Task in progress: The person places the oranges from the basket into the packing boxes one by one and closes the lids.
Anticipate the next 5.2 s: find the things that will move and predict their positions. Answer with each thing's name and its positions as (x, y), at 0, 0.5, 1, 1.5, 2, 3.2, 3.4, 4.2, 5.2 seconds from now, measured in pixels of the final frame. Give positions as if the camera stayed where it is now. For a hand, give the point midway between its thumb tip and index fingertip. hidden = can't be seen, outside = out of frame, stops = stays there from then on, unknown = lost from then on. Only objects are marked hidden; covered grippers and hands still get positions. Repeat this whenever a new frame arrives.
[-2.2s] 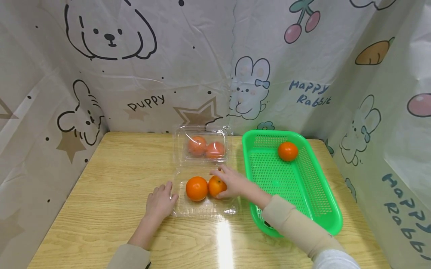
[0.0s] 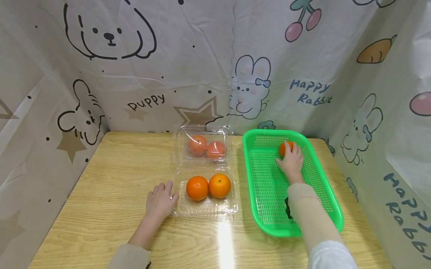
dark orange: (287, 149) (287, 150) (287, 149) (287, 151) (288, 153) (283, 141) (279, 138) (254, 141) (230, 161)
right hand: (274, 149) (276, 148) (276, 149) (277, 149) (278, 150) (274, 139) (270, 136) (246, 140) (222, 159)

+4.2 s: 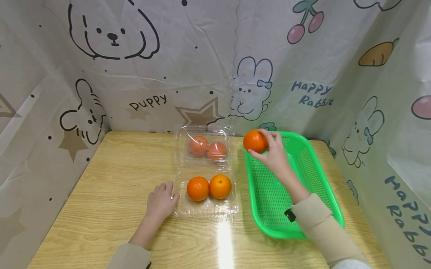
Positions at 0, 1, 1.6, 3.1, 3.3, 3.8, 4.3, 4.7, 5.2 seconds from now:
dark orange: (256, 142) (232, 162) (221, 173) (204, 195) (204, 196) (203, 198) stops
orange: (198, 188) (198, 188) (198, 188) (197, 184) (196, 182) (191, 184) stops
right hand: (248, 141) (224, 160) (214, 172) (196, 193) (196, 194) stops

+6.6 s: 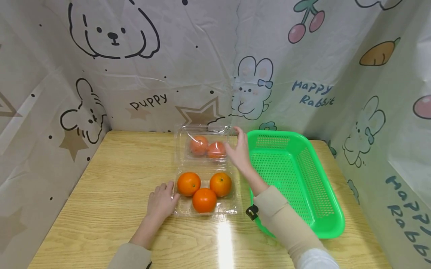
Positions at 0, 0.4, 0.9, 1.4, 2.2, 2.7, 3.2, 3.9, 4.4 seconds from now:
right hand: (224, 135) (226, 134) (225, 138) (223, 138) (226, 135) (228, 139) (229, 146) (229, 157) (229, 164)

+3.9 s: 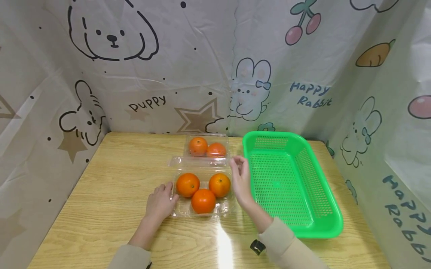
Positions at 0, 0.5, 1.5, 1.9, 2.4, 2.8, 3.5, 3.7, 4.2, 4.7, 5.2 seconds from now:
left hand: (172, 186) (173, 189) (166, 171) (174, 176) (174, 182) (174, 189) (174, 196) (175, 197) (171, 198) (169, 198) (170, 210)
right hand: (228, 158) (228, 164) (228, 173) (227, 178) (226, 186) (225, 192) (224, 198) (224, 200) (228, 200) (229, 203) (230, 207)

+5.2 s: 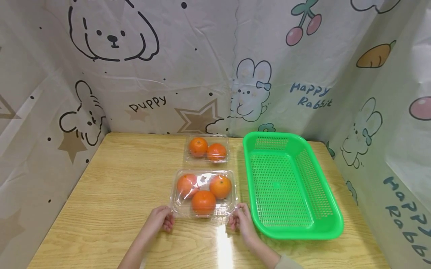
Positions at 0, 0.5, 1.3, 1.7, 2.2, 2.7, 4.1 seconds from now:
left hand: (170, 210) (171, 210) (171, 210) (170, 204) (175, 199) (183, 199) unknown
right hand: (230, 207) (230, 207) (230, 207) (229, 200) (216, 198) (211, 201) unknown

